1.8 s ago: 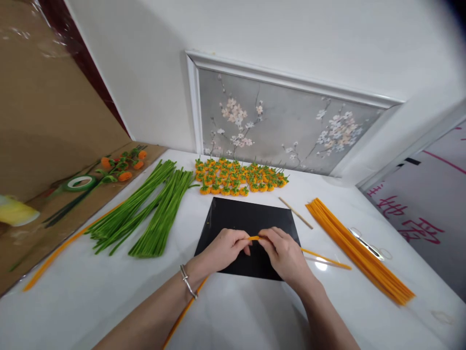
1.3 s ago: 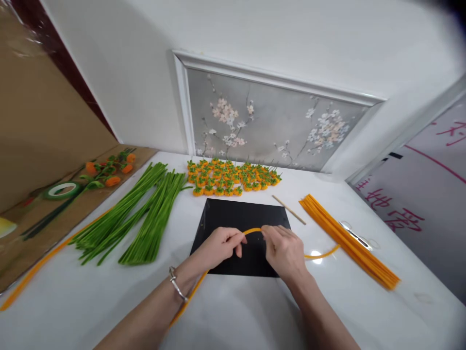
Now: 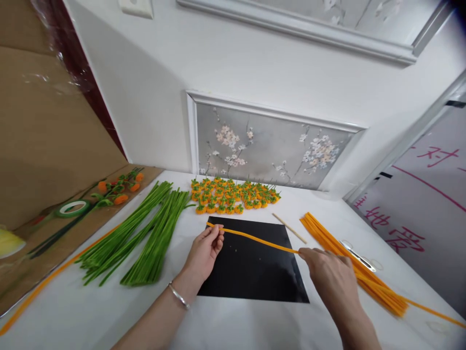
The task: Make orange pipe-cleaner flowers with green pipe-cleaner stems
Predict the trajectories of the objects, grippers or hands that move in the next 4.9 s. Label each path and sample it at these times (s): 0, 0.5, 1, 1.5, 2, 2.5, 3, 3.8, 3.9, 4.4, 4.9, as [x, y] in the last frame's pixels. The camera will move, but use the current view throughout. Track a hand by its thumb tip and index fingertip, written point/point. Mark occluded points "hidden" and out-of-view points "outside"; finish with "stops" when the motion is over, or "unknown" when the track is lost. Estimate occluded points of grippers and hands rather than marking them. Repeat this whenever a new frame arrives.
long orange pipe cleaner: [296, 252] [291, 253] [289, 247] [308, 248] [303, 255] [323, 257] [322, 265] [314, 269] [315, 268] [319, 271] [319, 271]
thin wooden stick: [289, 228] [289, 228] [290, 226] [267, 223] [245, 266] [250, 277] [272, 302] [278, 331] [280, 331] [279, 298] [276, 282]
left hand: [219, 228]/[222, 226] [228, 230]/[230, 232] [240, 236]/[237, 242] [251, 242]/[250, 238] [252, 249]/[252, 254] [257, 257]/[257, 250] [263, 283]/[254, 292] [265, 286]/[251, 304] [267, 295]/[257, 299] [265, 278]/[259, 267] [264, 274]/[258, 272]
right hand: [307, 257]/[302, 265] [298, 254]/[292, 252] [297, 229]/[296, 229] [277, 228]/[269, 226] [255, 243]/[247, 240] [280, 245]/[269, 245] [268, 261]/[260, 268] [264, 281]/[261, 284] [263, 278]/[261, 279] [263, 275]/[257, 262] [262, 266]/[258, 264]

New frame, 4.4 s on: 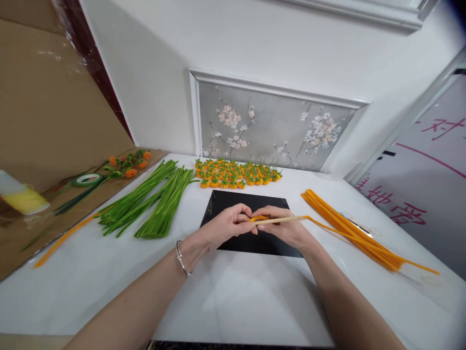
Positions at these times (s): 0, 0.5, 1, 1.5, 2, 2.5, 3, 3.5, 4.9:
long orange pipe cleaner: [309, 218] [309, 217] [306, 221] [304, 225] [304, 230] [306, 235] [306, 230] [308, 235] [254, 226]
thin wooden stick: [268, 222] [266, 212] [266, 211] [262, 210] [257, 211] [254, 213] [256, 215] [255, 210] [258, 208]
left hand: [259, 225]/[254, 220] [259, 223]/[254, 225] [259, 221]/[250, 227] [255, 219]/[253, 218] [247, 215]/[243, 225] [245, 217]/[243, 223] [246, 221]/[248, 226] [246, 216]/[248, 218] [245, 213]/[252, 208]
right hand: [258, 226]/[253, 218] [257, 217]/[254, 217] [257, 217]/[251, 217] [253, 215]/[250, 222] [256, 210]/[250, 223] [252, 220]/[246, 212] [252, 218]/[249, 218] [257, 220]/[251, 207] [258, 231]/[265, 242]

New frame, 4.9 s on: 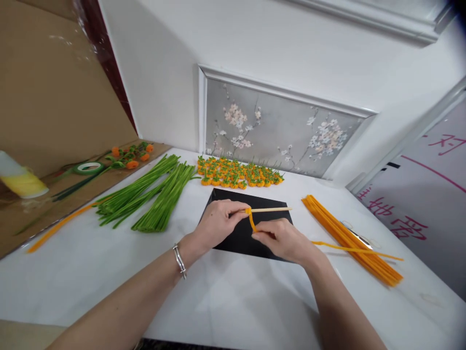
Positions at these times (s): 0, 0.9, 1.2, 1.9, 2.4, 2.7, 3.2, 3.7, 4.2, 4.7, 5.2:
long orange pipe cleaner: [253, 227] [265, 227] [259, 222] [257, 224] [267, 228] [257, 217] [257, 222] [267, 226] [257, 217] [259, 221] [267, 228]
thin wooden stick: [258, 210] [274, 238] [274, 224] [261, 220] [277, 238] [268, 213] [261, 218] [276, 234] [263, 211] [264, 220] [278, 234]
left hand: [245, 213]/[253, 209] [254, 231]/[265, 232] [253, 220]/[262, 217] [250, 216]/[256, 215] [259, 230]/[267, 231] [249, 213]/[257, 209] [247, 214]/[254, 212] [257, 225]/[267, 225] [247, 210]/[252, 207] [250, 215]/[256, 215] [256, 225]/[267, 225]
right hand: [256, 233]/[263, 245] [270, 218]/[270, 226] [264, 226]/[265, 238] [265, 226]/[266, 233] [270, 218]/[271, 224] [259, 227]/[262, 240] [266, 226]/[267, 238] [274, 214]/[273, 219] [260, 234]/[267, 246] [270, 219]/[268, 223] [273, 218]/[272, 223]

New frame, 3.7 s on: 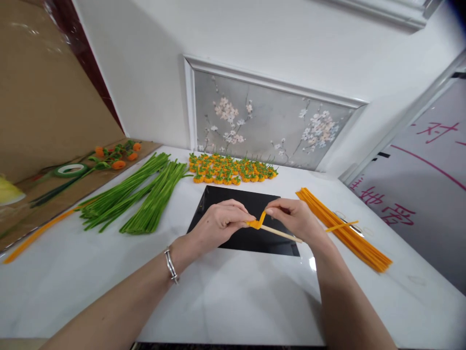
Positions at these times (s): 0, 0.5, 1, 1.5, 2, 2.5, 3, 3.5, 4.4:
long orange pipe cleaner: [260, 222] [249, 213] [252, 218] [260, 225] [252, 210] [248, 211] [253, 213] [255, 215] [250, 224]
thin wooden stick: [269, 229] [255, 207] [257, 217] [270, 229] [261, 209] [254, 208] [257, 213] [262, 214] [254, 224]
left hand: [249, 222]/[260, 221] [239, 207]/[244, 204] [243, 212]/[248, 211] [248, 222]/[259, 221] [240, 207]/[248, 205] [235, 207]/[241, 206] [242, 212]/[248, 211] [249, 222]/[256, 214] [249, 229]/[247, 233]
right hand: [267, 210]/[266, 215] [253, 230]/[261, 242] [262, 215]/[260, 220] [266, 214]/[265, 219] [257, 224]/[260, 234] [256, 224]/[263, 235] [264, 210]/[259, 211] [267, 210]/[261, 214] [258, 220]/[258, 231]

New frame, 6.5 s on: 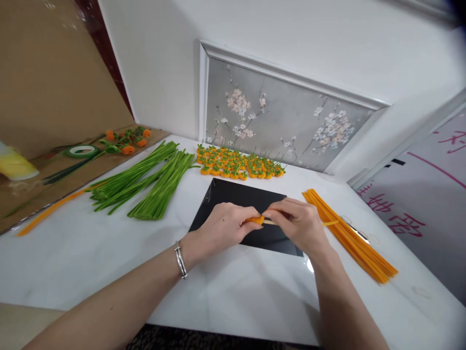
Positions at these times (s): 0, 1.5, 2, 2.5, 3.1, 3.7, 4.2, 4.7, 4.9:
long orange pipe cleaner: [258, 221] [259, 222] [267, 229] [262, 227] [257, 207] [258, 209] [261, 217] [270, 227] [267, 227]
thin wooden stick: [267, 222] [261, 221] [272, 235] [276, 233] [265, 204] [263, 207] [264, 216] [277, 231] [275, 230]
left hand: [259, 223]/[256, 226] [254, 221]/[253, 227] [260, 234]/[260, 232] [264, 231]/[266, 223] [253, 209]/[263, 201] [255, 210]/[263, 203] [257, 216]/[261, 213] [267, 230]/[265, 227] [268, 230]/[261, 229]
right hand: [267, 210]/[267, 215] [271, 223]/[275, 239] [273, 210]/[267, 210] [269, 214]/[270, 223] [265, 219]/[277, 233] [267, 225]/[273, 239] [269, 220]/[269, 221] [271, 216]/[273, 224] [268, 215]/[273, 226]

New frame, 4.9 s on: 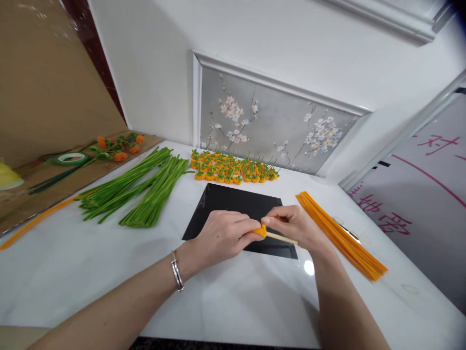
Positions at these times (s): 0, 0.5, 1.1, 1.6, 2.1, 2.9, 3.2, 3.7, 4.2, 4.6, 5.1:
long orange pipe cleaner: [261, 231] [254, 217] [252, 217] [256, 219] [256, 222] [262, 228] [262, 226] [262, 220] [259, 226] [252, 210] [255, 219]
thin wooden stick: [269, 234] [258, 213] [256, 212] [263, 221] [265, 223] [268, 228] [268, 228] [267, 224] [270, 229] [258, 207] [259, 219]
left hand: [262, 234]/[256, 233] [249, 216]/[256, 210] [248, 217]/[256, 217] [253, 223]/[252, 230] [254, 224]/[257, 218] [256, 228]/[262, 224] [256, 230]/[260, 227] [257, 226]/[261, 220] [259, 228]/[261, 219] [249, 212]/[253, 207] [252, 221]/[255, 219]
right hand: [262, 220]/[268, 230] [259, 232]/[273, 247] [261, 225]/[261, 234] [263, 209]/[262, 214] [262, 210]/[266, 223] [263, 217]/[277, 230] [261, 215]/[279, 230] [267, 203]/[271, 227] [267, 210]/[277, 227] [261, 229]/[264, 242] [263, 221]/[260, 229]

